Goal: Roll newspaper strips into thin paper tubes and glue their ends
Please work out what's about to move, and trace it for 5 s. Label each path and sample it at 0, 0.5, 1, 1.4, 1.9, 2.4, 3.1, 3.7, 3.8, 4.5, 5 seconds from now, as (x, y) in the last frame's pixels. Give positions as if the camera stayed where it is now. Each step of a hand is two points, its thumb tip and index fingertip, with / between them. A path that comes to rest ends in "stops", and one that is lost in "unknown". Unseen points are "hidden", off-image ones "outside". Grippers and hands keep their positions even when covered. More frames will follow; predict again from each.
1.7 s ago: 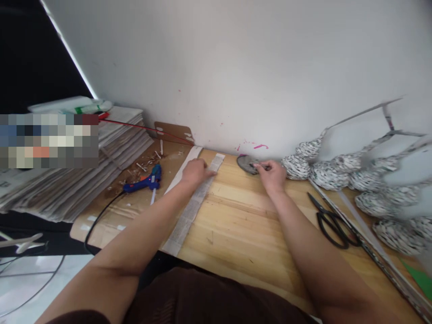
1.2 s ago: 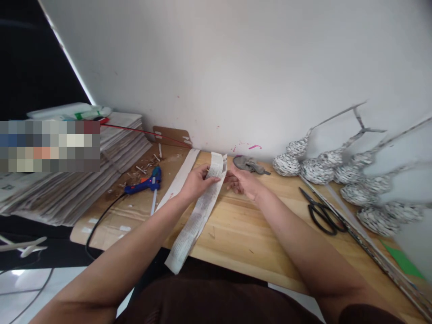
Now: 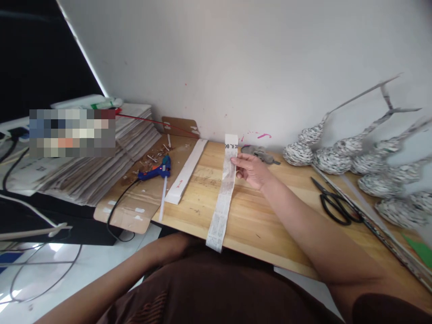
printed newspaper strip: (225, 193) (220, 200) (221, 198) (220, 199) (220, 198) (219, 198) (209, 196) (210, 198) (211, 198) (213, 197) (217, 198)
left hand: (203, 252)/(210, 242) (216, 160)/(217, 155) (236, 158)/(235, 160) (237, 165)/(236, 166) (238, 165)/(238, 168) (236, 160)/(237, 165) (230, 159)/(235, 163) (236, 166)/(239, 170) (236, 168)/(239, 170) (235, 168)/(236, 172) (166, 233)/(156, 257)
right hand: (231, 160)/(233, 161) (223, 170)/(226, 173) (244, 156)/(239, 160) (236, 161)/(233, 165) (240, 159)/(239, 167) (237, 163)/(235, 168) (217, 201)/(219, 205) (236, 164)/(234, 171) (237, 163)/(235, 167) (235, 164)/(235, 167) (238, 166)/(235, 167)

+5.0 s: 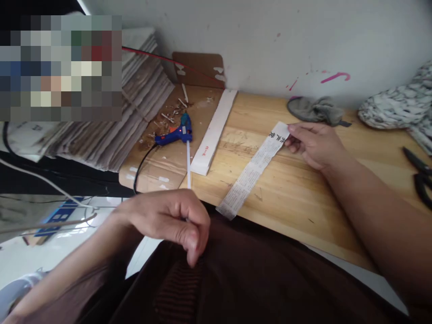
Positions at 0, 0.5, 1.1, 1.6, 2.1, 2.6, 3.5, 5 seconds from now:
printed newspaper strip: (254, 170) (252, 174) (253, 174) (256, 177) stops
blue hot glue gun: (178, 134) (178, 134) (192, 131) (190, 131) (190, 131) (188, 133) (179, 132) (171, 123)
left hand: (206, 223)/(195, 249) (169, 204)/(167, 201) (193, 200)/(190, 196) unknown
right hand: (287, 129)/(283, 130) (281, 132)/(277, 134) (280, 132)/(277, 135) (280, 133)/(276, 136) (278, 132)/(275, 136) (280, 133)/(274, 136) (284, 128)/(276, 134) (287, 125)/(277, 133)

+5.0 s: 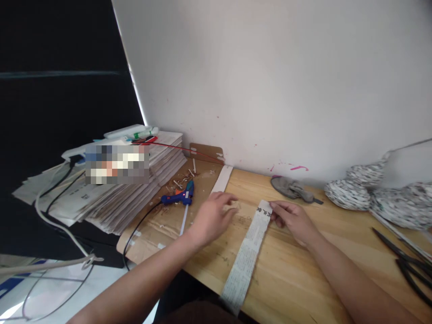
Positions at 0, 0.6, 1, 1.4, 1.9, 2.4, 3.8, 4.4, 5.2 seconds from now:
left hand: (235, 206)/(238, 198) (168, 196)/(173, 189) (235, 193)/(233, 183) (280, 208)/(277, 208) (276, 202)/(274, 208) (278, 205)/(274, 210) (279, 212)/(278, 215) (278, 208)/(276, 214) (273, 205)/(278, 210)
right hand: (270, 202)/(265, 206) (268, 204)/(263, 206) (269, 202)/(265, 206) (271, 201)/(266, 205) (277, 196)/(270, 194) (270, 201)/(266, 205) (272, 201)/(272, 206) (272, 200)/(270, 205) (301, 188)/(300, 201)

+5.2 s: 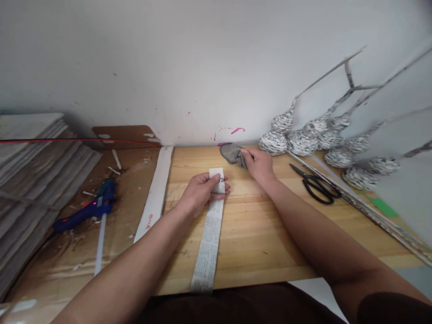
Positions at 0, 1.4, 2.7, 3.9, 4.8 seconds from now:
left hand: (220, 175)/(226, 178) (224, 176)/(227, 181) (223, 177)/(223, 170) (221, 177)/(219, 166) (225, 178)/(223, 173)
right hand: (242, 149)/(243, 161) (221, 171)/(223, 177) (222, 173)/(227, 182) (220, 175)/(222, 181) (220, 175)/(223, 181)

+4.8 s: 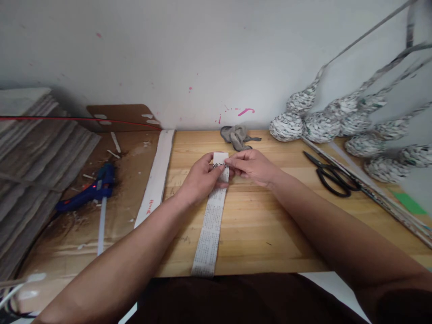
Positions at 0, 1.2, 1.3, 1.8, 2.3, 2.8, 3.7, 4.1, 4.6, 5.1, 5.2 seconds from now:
left hand: (229, 165)/(228, 160) (228, 168)/(226, 156) (228, 168)/(226, 155) (227, 168)/(227, 155) (234, 175)/(231, 169) (235, 167)/(232, 171) (239, 180)/(238, 176) (239, 172)/(239, 178) (242, 175)/(242, 177) stops

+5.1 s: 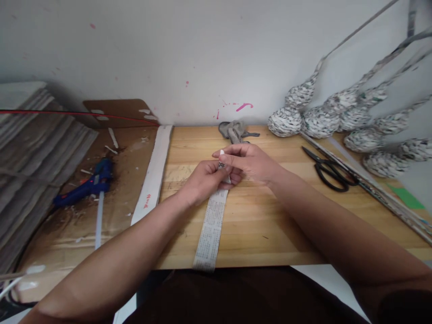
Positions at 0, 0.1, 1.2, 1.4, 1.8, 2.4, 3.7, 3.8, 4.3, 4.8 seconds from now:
left hand: (238, 166)/(240, 175) (237, 166)/(240, 174) (240, 168)/(243, 175) (238, 167)/(243, 175) (242, 173)/(245, 177) (243, 173)/(244, 177) (242, 176)/(241, 182) stops
right hand: (218, 158)/(223, 162) (219, 157)/(220, 163) (219, 155)/(229, 160) (219, 157)/(223, 163) (219, 156)/(229, 161) (219, 155)/(232, 161) (222, 154)/(228, 162) (222, 156)/(224, 163) (223, 155)/(230, 161) (223, 155)/(225, 162)

